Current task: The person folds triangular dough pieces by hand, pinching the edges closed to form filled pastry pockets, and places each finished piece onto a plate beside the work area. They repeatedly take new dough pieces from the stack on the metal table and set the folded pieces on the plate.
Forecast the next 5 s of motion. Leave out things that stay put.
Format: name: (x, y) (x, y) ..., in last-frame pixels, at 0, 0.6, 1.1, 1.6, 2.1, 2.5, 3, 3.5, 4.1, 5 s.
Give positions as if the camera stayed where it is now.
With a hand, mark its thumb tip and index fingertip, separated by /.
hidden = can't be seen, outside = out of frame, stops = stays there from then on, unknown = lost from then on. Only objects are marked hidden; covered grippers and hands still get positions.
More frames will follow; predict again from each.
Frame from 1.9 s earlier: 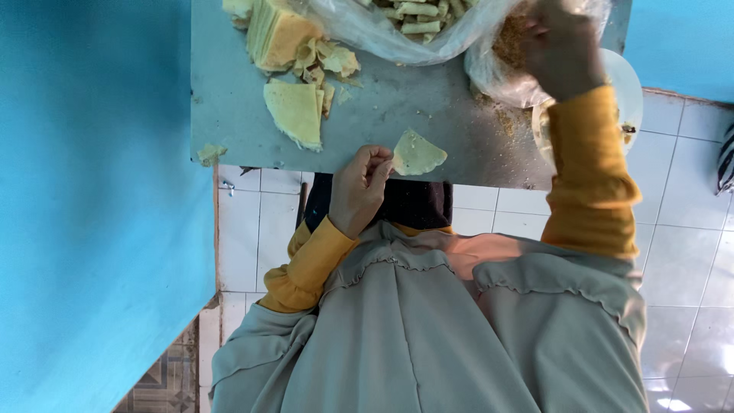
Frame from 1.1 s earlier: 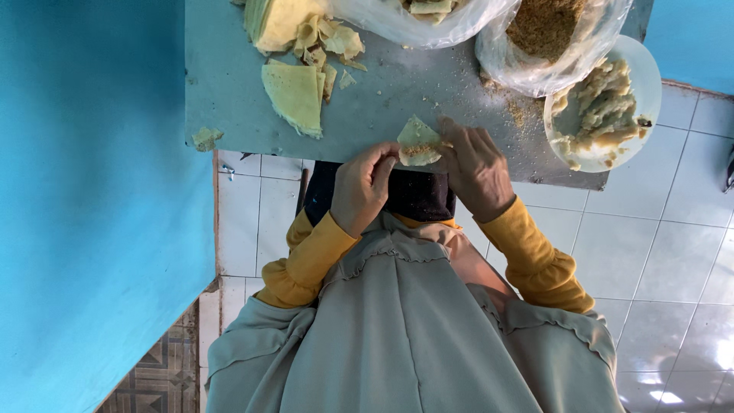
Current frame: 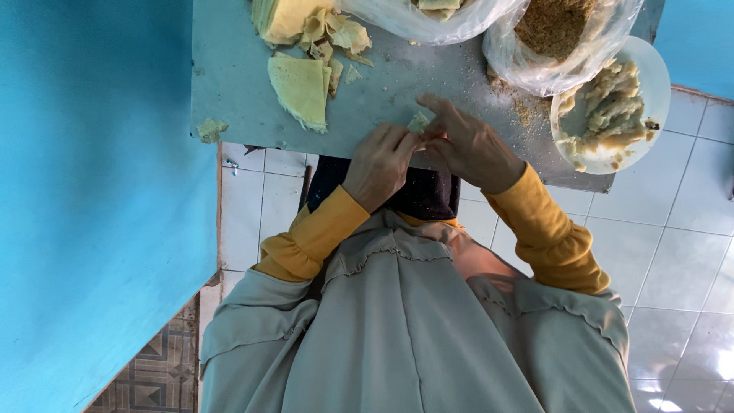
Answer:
triangular pastry wrapper: (420, 125) (417, 131) (418, 123) (421, 128) (419, 126) (416, 108) hidden hidden hidden hidden
triangular pastry wrapper: hidden hidden hidden hidden hidden hidden (307, 87) (310, 87) (394, 114) (416, 139)
left hand: (410, 152)/(416, 141) (416, 136)/(413, 133) (409, 147)/(413, 134) (407, 143)/(413, 127) (414, 154)/(408, 128) (348, 109)/(332, 67) (305, 97)/(268, 55) (295, 89)/(276, 59) (361, 111)/(370, 119) (394, 169)/(398, 157)
right hand: (422, 149)/(421, 102) (426, 139)/(423, 88) (427, 145)/(426, 118) (430, 132)/(424, 92) (432, 148)/(429, 110) (429, 118)/(428, 73) (356, 96)/(349, 48) (337, 83)/(346, 33) (412, 123)/(432, 61) (617, 144)/(599, 113)

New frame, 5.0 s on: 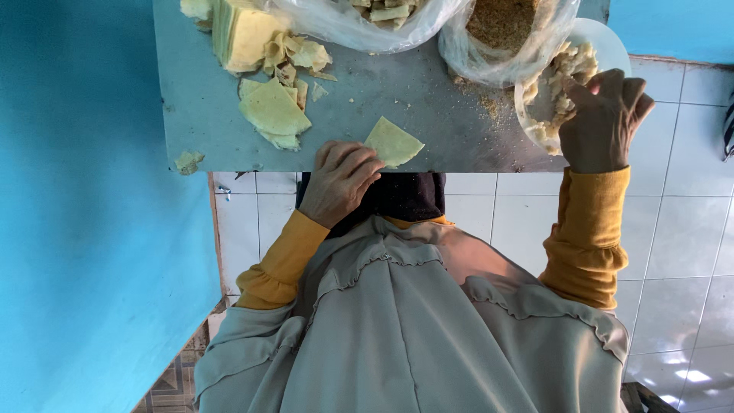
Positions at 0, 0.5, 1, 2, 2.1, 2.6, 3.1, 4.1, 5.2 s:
left hand: (377, 175)/(379, 163) (378, 175)/(382, 163) (379, 177)/(386, 162) (376, 158)/(368, 153) (375, 152)/(368, 147) (364, 152)/(364, 144) (362, 156)/(367, 150) (388, 168)/(394, 149) (391, 140)/(384, 136)
right hand: (592, 123)/(570, 95) (573, 107)/(547, 106) (414, 139)/(390, 118) (523, 47)/(513, 37) (512, 26)/(503, 14) (492, 8)/outside (393, 150)/(396, 141) (422, 145)/(414, 124) (401, 137)/(391, 94)

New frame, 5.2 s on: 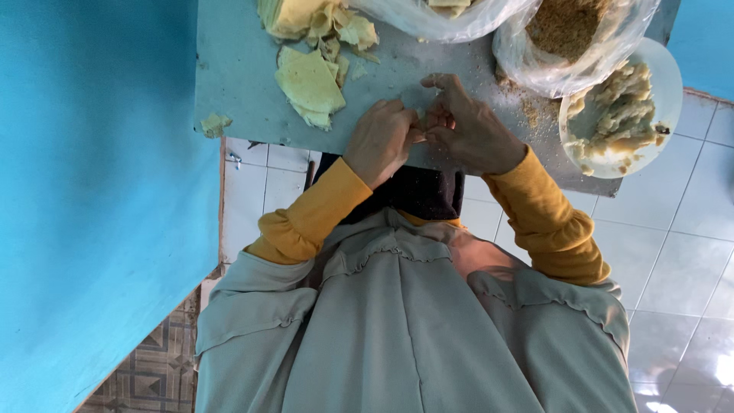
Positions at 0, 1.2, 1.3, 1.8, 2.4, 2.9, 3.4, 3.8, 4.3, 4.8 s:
triangular pastry wrapper: (421, 126) (418, 106) (422, 104) hidden hidden hidden hidden hidden hidden hidden
triangular pastry wrapper: (310, 83) (310, 83) (310, 83) (313, 82) (387, 98) (434, 121) (417, 129) (427, 137) stops
triangular pastry wrapper: hidden hidden hidden hidden hidden (381, 130) (298, 81) stops
left hand: (418, 133)/(412, 128) (425, 123)/(407, 72) (380, 114)/(363, 70) (298, 104)/(281, 75) (346, 111)/(348, 87) (363, 123)/(378, 124) (394, 152)/(389, 134) (412, 170)/(407, 142) (401, 173)/(405, 150) (405, 171)/(409, 152)
right hand: (429, 131)/(428, 86) (430, 128)/(433, 76) (432, 128)/(435, 73) (380, 91)/(366, 40) (400, 101)/(415, 50) (464, 114)/(469, 83) (432, 144)/(435, 126) (593, 135)/(572, 110) (600, 130)/(586, 110) (444, 146)/(426, 120)

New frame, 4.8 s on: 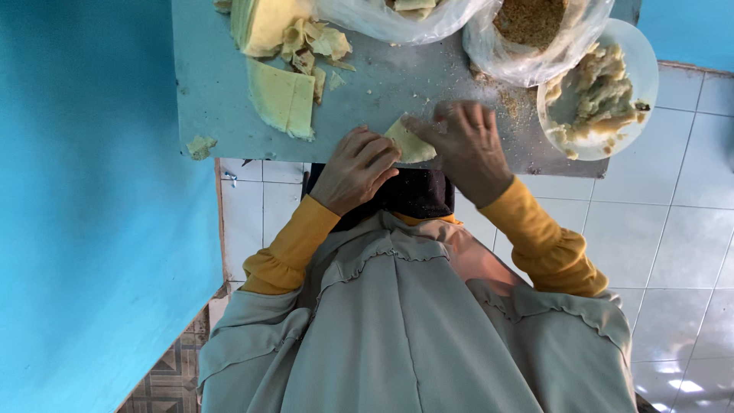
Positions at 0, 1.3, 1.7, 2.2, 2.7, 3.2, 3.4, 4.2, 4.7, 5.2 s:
triangular pastry wrapper: (411, 142) (415, 140) (413, 140) (414, 140) (404, 133) (413, 138) (413, 138) (406, 125) (407, 131) (406, 123)
left hand: (395, 173)/(397, 154) (393, 152)/(388, 142) (389, 158)/(386, 144) (387, 154)/(387, 142) (382, 154)/(383, 142) (385, 162)/(395, 145) (392, 165)/(402, 145) (402, 152)/(405, 135) (402, 137)/(397, 131) (395, 146)/(395, 133)
right hand: (431, 145)/(410, 121) (478, 113)/(477, 110) (529, 24)/outside (530, 6)/outside (404, 150)/(402, 146) (441, 143)/(446, 119) (440, 144)/(445, 109) (414, 137)/(408, 98) (416, 138)/(413, 88) (422, 141)/(416, 111)

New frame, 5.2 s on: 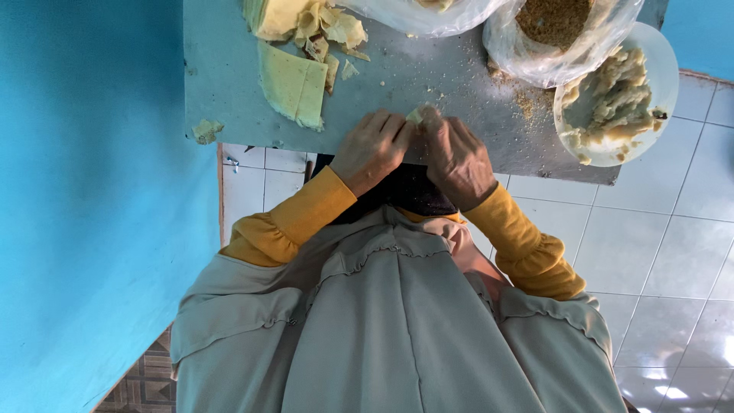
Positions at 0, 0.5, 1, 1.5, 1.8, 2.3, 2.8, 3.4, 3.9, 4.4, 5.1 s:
triangular pastry wrapper: (289, 84) (289, 84) (292, 84) (339, 105) (402, 128) (420, 133) stops
left hand: (403, 141)/(404, 128) (416, 125)/(417, 94) (274, 84)/(251, 50) (330, 104)/(323, 93) (390, 126)/(375, 102) (404, 166)/(403, 150) (398, 164)/(404, 145) (403, 167)/(410, 148) (404, 164)/(409, 148) (403, 143)/(397, 131) (397, 134)/(394, 122)
right hand: (431, 138)/(428, 106) (433, 135)/(436, 91) (479, 35)/outside (363, 119)/(396, 47) (426, 126)/(461, 61) (630, 133)/(605, 96) (603, 117)/(579, 107) (449, 128)/(428, 94) (435, 154)/(425, 132) (611, 56)/(611, 37) (527, 1)/outside

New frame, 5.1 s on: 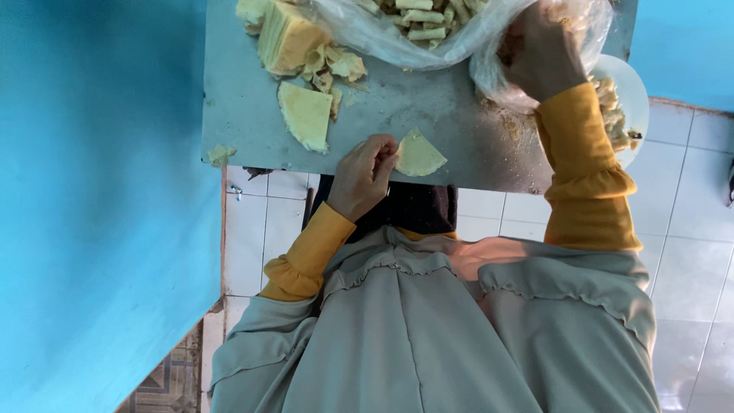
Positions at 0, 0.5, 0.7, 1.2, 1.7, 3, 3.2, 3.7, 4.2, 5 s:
triangular pastry wrapper: (419, 155) (408, 154) (414, 153) (420, 154) (418, 151) (416, 139) (414, 142) (407, 130) hidden hidden
triangular pastry wrapper: (306, 114) (306, 114) (306, 114) (306, 114) (306, 114) (306, 114) (306, 114) (306, 114) (311, 115) (363, 113)
left hand: (395, 158)/(392, 147) (390, 158)/(390, 146) (388, 158)/(391, 147) (396, 169)/(404, 159) (402, 173)/(414, 157) (402, 165)/(405, 149) (404, 171)/(405, 147) (307, 125)/(286, 86) (301, 121)/(290, 101) (287, 105)/(280, 107)
right hand: (508, 40)/(516, 15) (411, 154)/(417, 144) (433, 169)/(419, 157) (446, 162)/(449, 133) (423, 175)/(424, 150) (426, 157)/(426, 131) (427, 167)/(423, 138) (415, 130)/(410, 86) (358, 131)/(356, 88) (388, 110)/(390, 71)

